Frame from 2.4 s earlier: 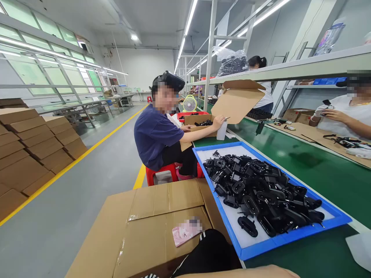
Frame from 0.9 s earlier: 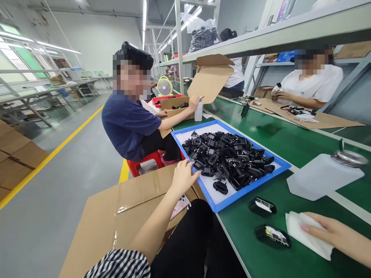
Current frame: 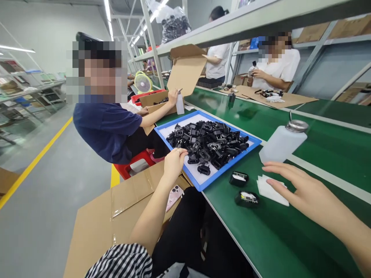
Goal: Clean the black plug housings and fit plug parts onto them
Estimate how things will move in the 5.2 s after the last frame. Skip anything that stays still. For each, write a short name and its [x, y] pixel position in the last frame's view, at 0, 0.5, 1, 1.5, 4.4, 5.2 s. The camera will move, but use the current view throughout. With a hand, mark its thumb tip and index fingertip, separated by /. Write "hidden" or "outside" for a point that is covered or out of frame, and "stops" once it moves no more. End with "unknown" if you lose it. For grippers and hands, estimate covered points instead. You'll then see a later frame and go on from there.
black plug housing: [247, 199] [247, 199] [243, 200] [245, 200] [239, 212] [225, 202]
black pronged plug part: hidden [269, 184] [249, 196] [259, 190] [238, 207] [225, 199]
left hand: [188, 153]/[190, 153] [255, 179]/[255, 171] [251, 206]/[244, 188] [247, 205]/[242, 190] unknown
right hand: [269, 179]/[260, 171] [266, 185]/[262, 183] [254, 198]/[247, 190] [259, 193]/[252, 185] [246, 214]/[239, 210] [247, 164]/[246, 156]

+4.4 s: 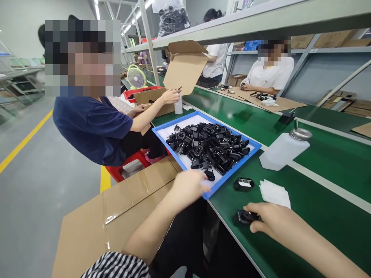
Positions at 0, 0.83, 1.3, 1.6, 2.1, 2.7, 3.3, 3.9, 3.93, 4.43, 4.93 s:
black plug housing: [247, 219] [233, 209] stops
black plug housing: [243, 185] [243, 185] [245, 184] [244, 184] [244, 184] [245, 185] [251, 184] [249, 187] [250, 186] [250, 186] [238, 195]
black pronged plug part: [247, 215] [234, 206] stops
black pronged plug part: hidden [262, 167] [276, 172] [267, 174] [248, 179] [247, 181] [252, 181] [250, 184] [251, 183] [252, 184] [240, 192]
right hand: [255, 222]/[247, 217] [263, 175]/[257, 165] [273, 175]/[272, 173] [267, 178]/[266, 175] [251, 182]/[251, 181] [252, 183]/[254, 183] [254, 185]/[246, 184] [259, 189]/[252, 190] [259, 189]/[252, 190] [257, 189]/[249, 189] [242, 197]/[235, 191]

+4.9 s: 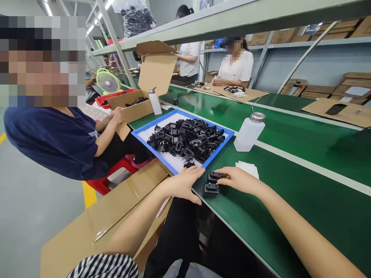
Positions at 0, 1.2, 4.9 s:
black plug housing: [211, 191] [270, 191] hidden
black plug housing: [216, 178] [273, 182] hidden
black pronged plug part: [211, 187] [271, 189] hidden
black pronged plug part: [216, 175] [276, 179] hidden
left hand: [201, 197]/[207, 168] [217, 267]/[219, 267] unknown
right hand: [217, 179]/[212, 175] [293, 199]/[285, 180] unknown

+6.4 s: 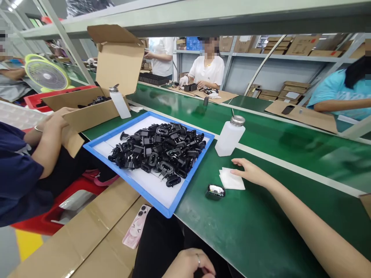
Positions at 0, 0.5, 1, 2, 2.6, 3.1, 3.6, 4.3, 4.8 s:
white cleaning wipe: [232, 179] [224, 173] [217, 184] [245, 191] [215, 214] [228, 201] stops
black pronged plug part: hidden hidden hidden hidden hidden hidden [188, 153] [225, 188] [213, 195]
left hand: [208, 271]/[212, 273] [223, 196]/[201, 175] [219, 201]/[198, 173] [221, 202]/[202, 175] [216, 199]/[204, 176] [214, 203]/[208, 184] [211, 203]/[208, 187] stops
right hand: [231, 170]/[230, 163] [227, 170]/[225, 168] [226, 190]/[214, 178] [246, 183]/[237, 180] [232, 211]/[215, 206] [213, 171]/[209, 162] [187, 154]/[185, 148] [222, 189]/[216, 182] [215, 196]/[218, 196]

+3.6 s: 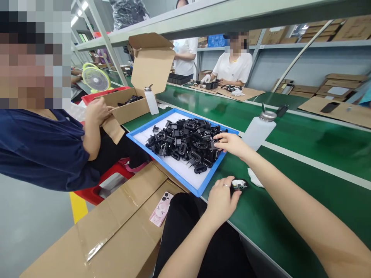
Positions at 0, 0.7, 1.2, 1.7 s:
black pronged plug part: [215, 144] [254, 177] [240, 183] [240, 182]
right hand: [215, 145]/[212, 140] [252, 177]/[244, 171] [242, 184]/[246, 184] [242, 186]/[236, 179]

